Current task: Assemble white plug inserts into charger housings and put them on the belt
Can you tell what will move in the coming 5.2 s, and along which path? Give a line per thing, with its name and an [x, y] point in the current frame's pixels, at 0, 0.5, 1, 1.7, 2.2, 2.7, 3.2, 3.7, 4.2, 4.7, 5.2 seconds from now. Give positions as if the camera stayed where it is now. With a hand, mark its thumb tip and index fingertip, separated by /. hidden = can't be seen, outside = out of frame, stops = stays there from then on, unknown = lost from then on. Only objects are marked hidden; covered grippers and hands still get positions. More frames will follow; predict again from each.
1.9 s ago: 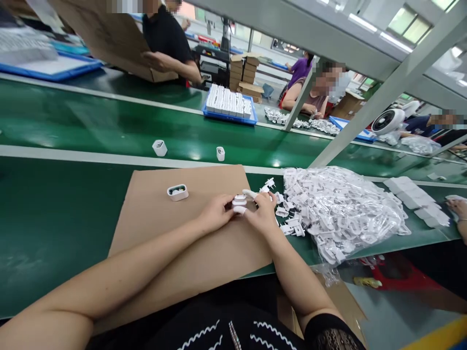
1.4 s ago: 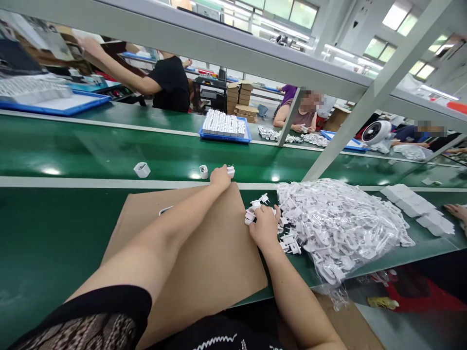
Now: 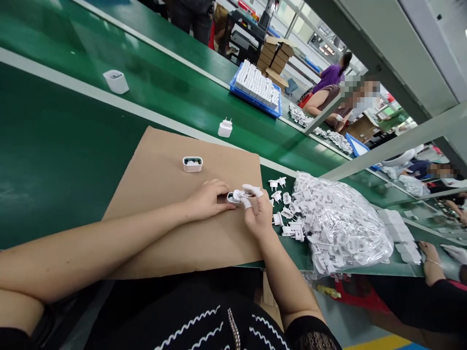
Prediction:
white charger housing: [233, 197] [228, 199] [226, 198] [236, 203] [245, 206] [244, 144] [224, 121] [38, 30] stops
white charger housing: [193, 164] [193, 164] [193, 164] [193, 164] [193, 164] [193, 164] [193, 164] [212, 174] [216, 178] stops
white charger housing: [116, 82] [116, 82] [116, 82] [116, 82] [116, 82] [116, 82] [116, 82] [116, 82] [162, 127] [235, 182] [252, 203]
white two-pin plug insert: [239, 195] [231, 196] [228, 195] [239, 199] [248, 202] [246, 138] [226, 115] [22, 10] stops
white two-pin plug insert: hidden hidden hidden hidden hidden hidden hidden [266, 189] [236, 207] [251, 192] [257, 190]
left hand: [238, 207]/[235, 199] [236, 205]/[234, 201] [236, 204]/[233, 201] [236, 206]/[239, 195] [233, 204]/[235, 202] [240, 149]/[239, 145] [223, 130]/[211, 101] [220, 179]/[214, 174] [171, 128]/[144, 119] [214, 176]/[217, 161] [235, 205]/[239, 188]
right hand: [247, 198]/[243, 187] [241, 200]/[232, 193] [243, 200]/[233, 192] [241, 202]/[235, 187] [240, 202]/[237, 196] [257, 197]/[266, 190] [261, 201]/[270, 195] [263, 191]/[261, 184] [239, 218]/[238, 205] [253, 196]/[255, 193] [256, 188]/[257, 183]

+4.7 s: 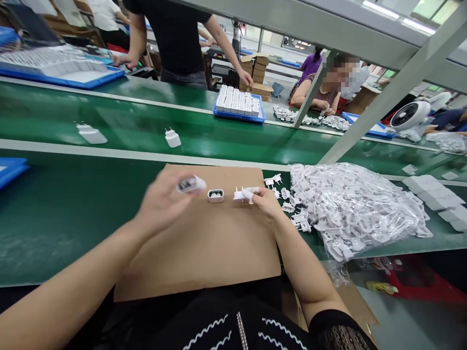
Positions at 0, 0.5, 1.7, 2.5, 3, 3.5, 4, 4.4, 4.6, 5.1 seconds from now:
white charger housing: [215, 195] [215, 195] [215, 195] [215, 195] [215, 195] [215, 195] [215, 195] [215, 195] [215, 195] [227, 197]
white charger housing: [190, 185] [213, 197] [203, 193] [196, 195] [199, 197] [201, 204] [200, 160] [199, 144] [131, 138] [131, 138]
white two-pin plug insert: [240, 194] [229, 185] [214, 189] [206, 195] [208, 196] [206, 201] [202, 157] [200, 139] [125, 131] [125, 131]
white two-pin plug insert: hidden hidden hidden hidden hidden hidden hidden [268, 186] [263, 180] [242, 192]
left hand: [198, 188]/[197, 175] [232, 210]/[232, 195] [233, 212]/[236, 195] [232, 209]/[234, 204] stops
right hand: [242, 197]/[245, 194] [243, 190]/[246, 186] [237, 196]/[237, 191] [237, 203]/[227, 199] [241, 205]/[230, 201] [238, 205]/[230, 194] [265, 188]/[267, 181] [268, 189]/[267, 185] [260, 185]/[258, 175] [240, 191]/[241, 186]

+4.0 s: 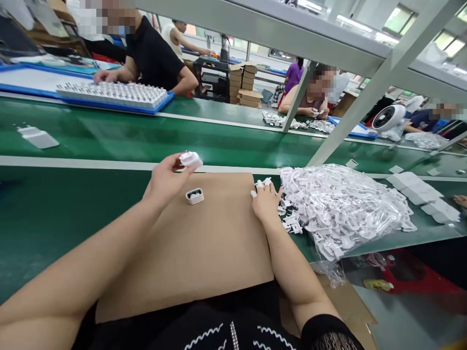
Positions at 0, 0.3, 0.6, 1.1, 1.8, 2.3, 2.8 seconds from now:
white charger housing: [194, 196] [194, 196] [194, 196] [216, 204] stops
white charger housing: [186, 169] [185, 152] [109, 149] stops
white two-pin plug insert: [186, 165] [185, 147] [102, 142] stops
white two-pin plug insert: hidden [259, 190] [253, 185] [229, 197] [214, 201] [216, 201] [220, 200]
right hand: [256, 192]/[257, 186] [258, 193]/[258, 189] [250, 190]/[248, 180] [229, 197]/[230, 191] [228, 206]/[215, 199] [230, 206]/[216, 201] [229, 207]/[216, 204]

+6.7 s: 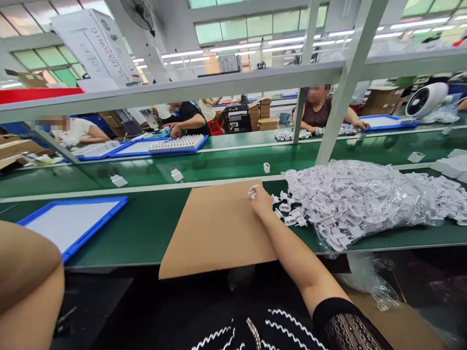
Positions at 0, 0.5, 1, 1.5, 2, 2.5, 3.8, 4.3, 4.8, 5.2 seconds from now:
white charger housing: [266, 167] [266, 167] [266, 167] [245, 171] [234, 206] [230, 205] [224, 198] [223, 178] [215, 166] [215, 166]
white two-pin plug insert: [253, 192] [249, 183] [240, 188] [243, 182] [222, 176] [210, 186] [214, 187] [219, 174] [214, 162] [214, 162]
right hand: [256, 199]/[251, 192] [261, 196]/[256, 184] [249, 208]/[244, 202] [250, 201]/[247, 195] [240, 195]/[242, 193] [240, 206]/[233, 203] [241, 206]/[235, 205] [267, 201]/[270, 195] [268, 197]/[268, 194] [270, 188]/[272, 183]

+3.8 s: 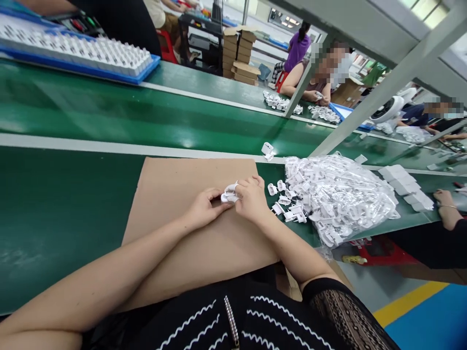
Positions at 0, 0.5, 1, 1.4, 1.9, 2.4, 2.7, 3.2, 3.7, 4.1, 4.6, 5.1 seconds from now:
white charger housing: [228, 196] [221, 160] [212, 140] stops
white charger housing: [267, 149] [267, 149] [267, 149] [267, 149] [233, 146] [233, 183] [230, 200] [228, 197] [231, 197] [233, 197] stops
white two-pin plug insert: [231, 193] [221, 157] [213, 134] stops
white two-pin plug insert: [270, 157] [270, 157] [270, 157] [270, 159] [271, 173] [256, 176] [240, 187] [231, 193] [234, 194] stops
left hand: [233, 203]/[230, 198] [220, 165]/[214, 157] [236, 145]/[224, 137] [265, 162]/[264, 159] [241, 152]/[226, 139] [235, 194]/[239, 177] [233, 208]/[231, 190] [233, 203]/[232, 198] stops
right hand: [239, 200]/[230, 196] [267, 192]/[271, 184] [268, 187]/[266, 181] [273, 177]/[274, 170] [265, 168]/[267, 168] [257, 175]/[256, 172] [241, 189]/[244, 184] [235, 197]/[226, 190] [236, 196]/[228, 192] [236, 195]/[229, 190] [239, 198]/[231, 195] [239, 198]/[229, 194]

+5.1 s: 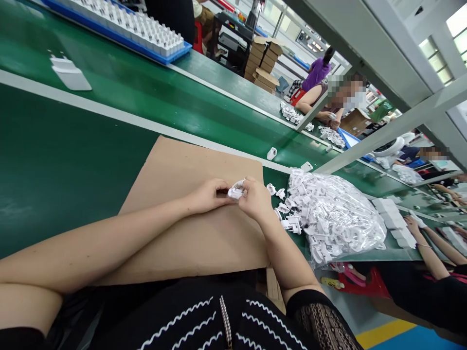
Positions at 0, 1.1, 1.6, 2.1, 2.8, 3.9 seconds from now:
white charger housing: [234, 193] hidden hidden [168, 112] stops
white charger housing: [271, 154] [271, 154] hidden hidden [228, 187] [230, 188]
white two-pin plug insert: [236, 190] hidden hidden [167, 105] stops
white two-pin plug insert: hidden hidden hidden [249, 183] [233, 185] [233, 184]
right hand: [244, 196]/[235, 190] [256, 185]/[257, 185] [247, 191]/[249, 191] [248, 184]/[247, 180] [237, 185]/[233, 180] [240, 192]/[230, 184]

